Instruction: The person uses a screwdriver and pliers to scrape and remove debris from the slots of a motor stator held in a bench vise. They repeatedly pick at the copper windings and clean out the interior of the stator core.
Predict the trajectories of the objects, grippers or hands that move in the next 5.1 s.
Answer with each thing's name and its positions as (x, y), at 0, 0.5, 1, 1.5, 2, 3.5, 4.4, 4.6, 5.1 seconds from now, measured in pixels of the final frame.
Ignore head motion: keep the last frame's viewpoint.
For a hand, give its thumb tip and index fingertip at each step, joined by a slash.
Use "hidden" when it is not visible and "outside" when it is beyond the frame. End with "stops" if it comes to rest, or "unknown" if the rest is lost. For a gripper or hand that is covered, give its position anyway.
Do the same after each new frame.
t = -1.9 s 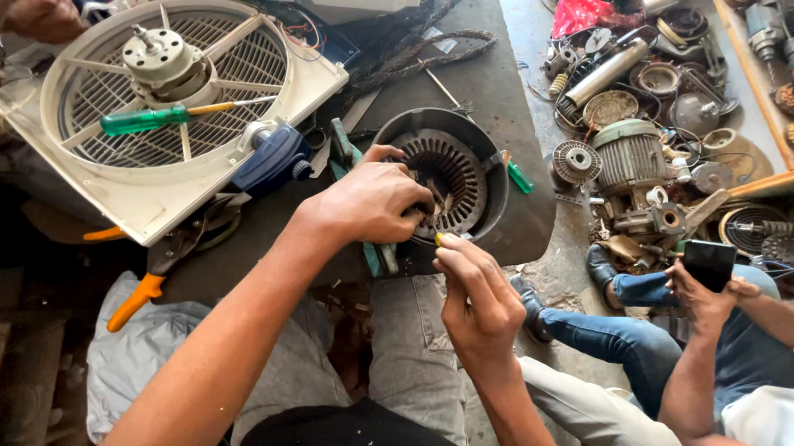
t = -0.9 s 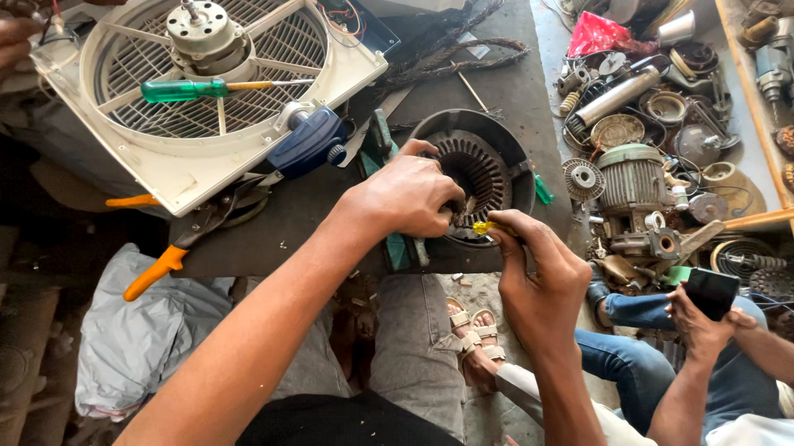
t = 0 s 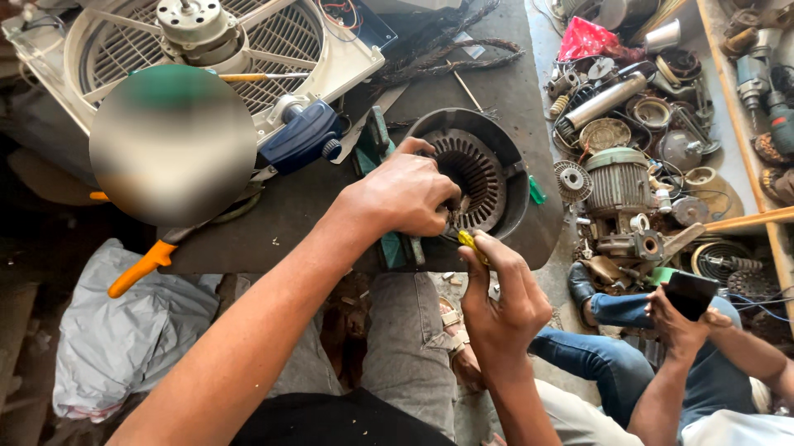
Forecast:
yellow-handled screwdriver: (466, 239) (455, 229) (457, 235) (543, 239) (562, 285) (560, 317) (529, 251) (530, 249) (522, 250)
left hand: (433, 214)/(437, 210) (442, 213)/(453, 210) (433, 209)/(451, 208) (434, 198)/(446, 196) (431, 209)/(465, 212) (443, 216)/(473, 214) (445, 215)/(470, 222) (441, 205)/(453, 209) (443, 202)/(466, 203)
right hand: (469, 247)/(481, 235) (462, 236)/(465, 223) (468, 246)/(471, 236) (568, 252)/(588, 248) (587, 302)/(607, 299) (579, 334)/(601, 325) (546, 249)/(559, 239) (546, 249)/(561, 239) (538, 247)/(552, 238)

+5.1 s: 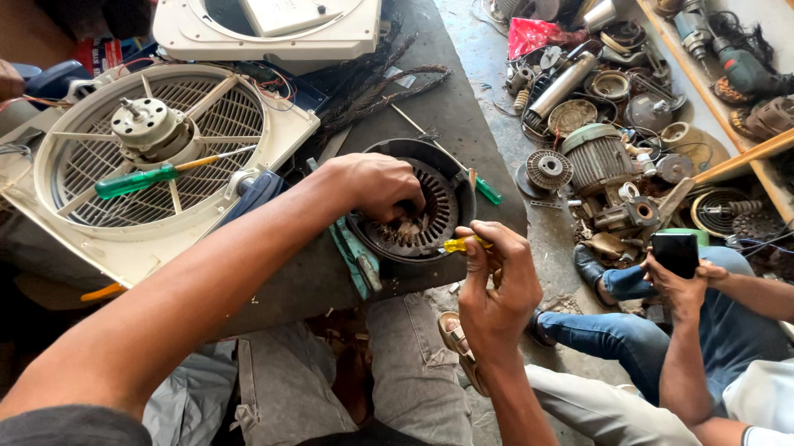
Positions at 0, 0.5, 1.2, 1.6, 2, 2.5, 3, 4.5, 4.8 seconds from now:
yellow-handled screwdriver: (457, 245) (433, 242) (462, 240) (445, 240) (450, 235) (430, 223) (479, 179) (430, 242) (427, 237)
left hand: (394, 218)/(418, 213) (390, 225)/(400, 228) (412, 169)/(415, 166) (400, 211)/(419, 187) (391, 236)/(405, 224) (396, 237)/(407, 218) (399, 232)/(400, 217) (380, 228)/(390, 223) (381, 227)/(390, 222)
right hand: (471, 238)/(479, 226) (429, 250)/(446, 225) (457, 240)/(476, 223) (441, 237)/(458, 219) (443, 232)/(462, 221) (415, 227)/(433, 216) (460, 177)/(484, 171) (431, 244)/(439, 225) (429, 240)/(434, 220)

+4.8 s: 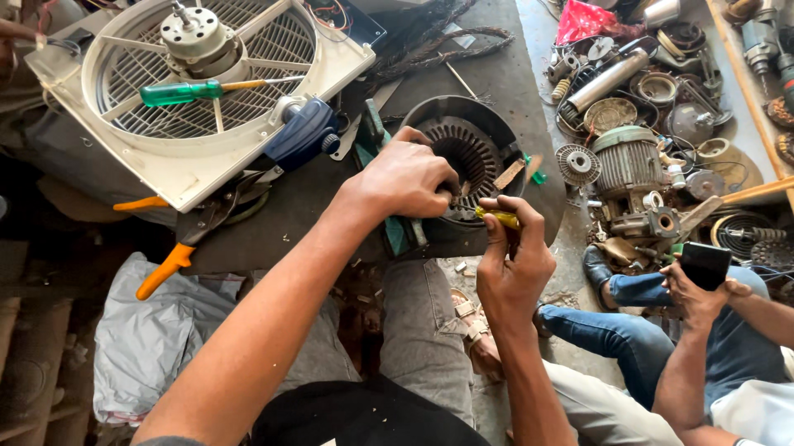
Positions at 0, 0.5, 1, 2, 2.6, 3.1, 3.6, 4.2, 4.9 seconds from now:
yellow-handled screwdriver: (493, 216) (469, 222) (464, 262) (512, 222) (463, 227) (499, 229) (467, 222) (497, 234) (483, 215)
left hand: (438, 197)/(444, 194) (437, 198)/(446, 195) (452, 208)/(452, 202) (451, 194)/(456, 184) (448, 187)/(453, 177) (441, 196)/(448, 190) (437, 194)/(451, 189) (446, 202)/(449, 191) (451, 189)/(451, 182)
right hand: (492, 219)/(506, 200) (477, 230)/(482, 216) (460, 316)/(449, 307) (499, 219)/(523, 210) (464, 239)/(472, 229) (484, 226)/(502, 220) (462, 221)/(471, 212) (486, 229)/(505, 222) (477, 216)/(488, 203)

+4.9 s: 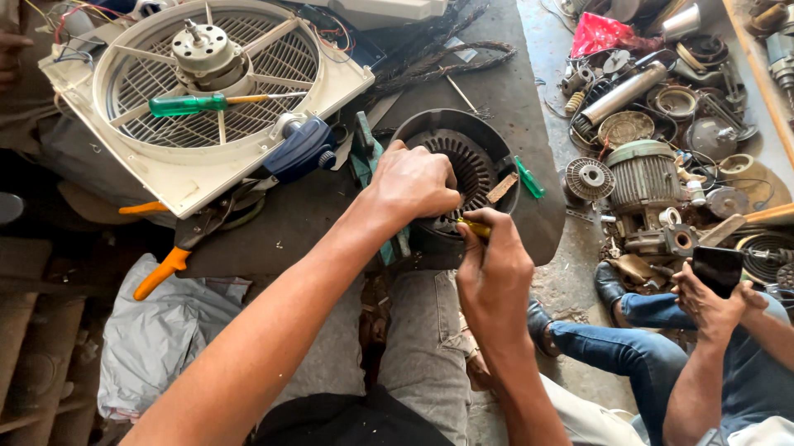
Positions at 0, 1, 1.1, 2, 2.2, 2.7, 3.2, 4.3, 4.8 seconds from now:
yellow-handled screwdriver: (471, 225) (486, 218) (516, 214) (460, 210) (461, 212) (492, 211) (467, 212) (459, 220) (455, 223)
left hand: (445, 201)/(447, 194) (438, 209)/(437, 208) (438, 203)/(434, 204) (445, 209)/(440, 207) (449, 212)/(441, 205) (437, 214)/(444, 211) (440, 215)/(446, 209) (443, 211)/(451, 197) (440, 207)/(450, 193)
right hand: (466, 227)/(476, 215) (480, 199)/(509, 173) (503, 212)/(540, 184) (461, 216)/(457, 177) (459, 222)/(460, 183) (492, 211)/(503, 177) (470, 217)/(473, 179) (456, 219)/(454, 202) (444, 222)/(448, 212)

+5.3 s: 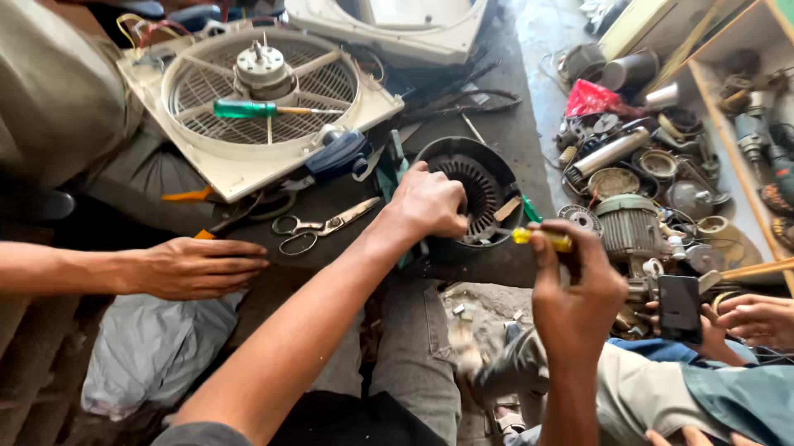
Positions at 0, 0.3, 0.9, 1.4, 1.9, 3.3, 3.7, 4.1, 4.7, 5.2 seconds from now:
yellow-handled screwdriver: (533, 237) (513, 264) (396, 344) (319, 339) hidden (243, 209) (232, 183) (243, 173) (238, 179) (241, 195)
orange and black pliers: hidden hidden hidden hidden hidden hidden (298, 166) (298, 166) (288, 182) (318, 266)
cream exhaust fan frame with grille and motor: (263, 99) (263, 99) (263, 99) (263, 99) (263, 99) (281, 110) (276, 95) (276, 89) (273, 90) (264, 96)
left hand: (456, 226)/(449, 220) (465, 227)/(464, 225) (366, 365)/(373, 321) (323, 349)/(316, 330) (312, 307)/(314, 293) (257, 216)/(251, 180) (242, 187)/(234, 167) (248, 178)/(242, 157) (242, 181)/(236, 162) (243, 200)/(241, 180)
right hand: (536, 234)/(550, 221) (516, 264)/(522, 253) (399, 349)/(401, 328) (430, 298)/(434, 282) (472, 280)/(481, 250) (407, 238)/(408, 222) (410, 244)/(407, 229) (346, 267)/(332, 236) (326, 205)/(315, 160) (332, 293)/(342, 242)

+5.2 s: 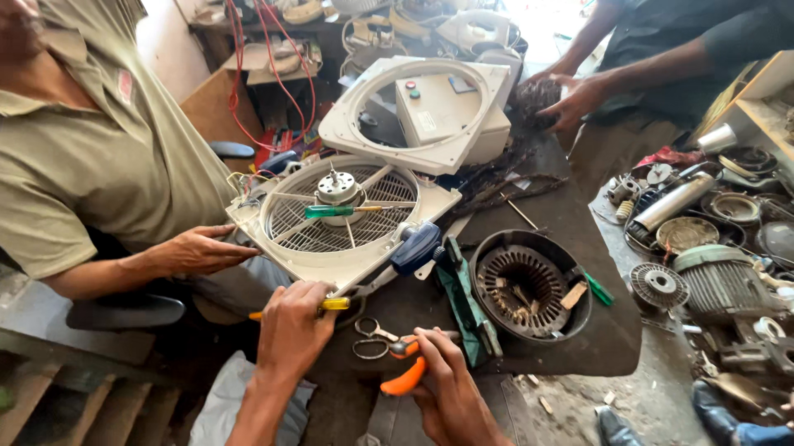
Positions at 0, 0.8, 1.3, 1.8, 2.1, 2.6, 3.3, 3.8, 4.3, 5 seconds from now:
yellow-handled screwdriver: (331, 304) (383, 345) (448, 380) (460, 373) (481, 309) (483, 280) (478, 290) (479, 289) (479, 287) outside
orange and black pliers: (409, 367) (597, 323) (562, 260) (528, 243) (542, 249) (651, 197) (659, 248) (579, 258) (573, 266) (607, 271)
left hand: (333, 308)/(330, 291) (394, 327)/(386, 313) (454, 357)/(448, 347) (466, 350)/(458, 343) (488, 302)/(479, 292) (482, 300)/(479, 280) (475, 300)/(474, 287) (480, 298)/(479, 287) (479, 297)/(478, 284) outside
right hand: (415, 388)/(423, 339) (709, 309)/(645, 285) (646, 267)/(592, 239) (560, 232)/(540, 234) (584, 224)/(563, 230) (635, 230)/(624, 227) (761, 242)/(686, 216) (651, 279)/(581, 247) (633, 290)/(556, 289) (607, 224)/(603, 233)

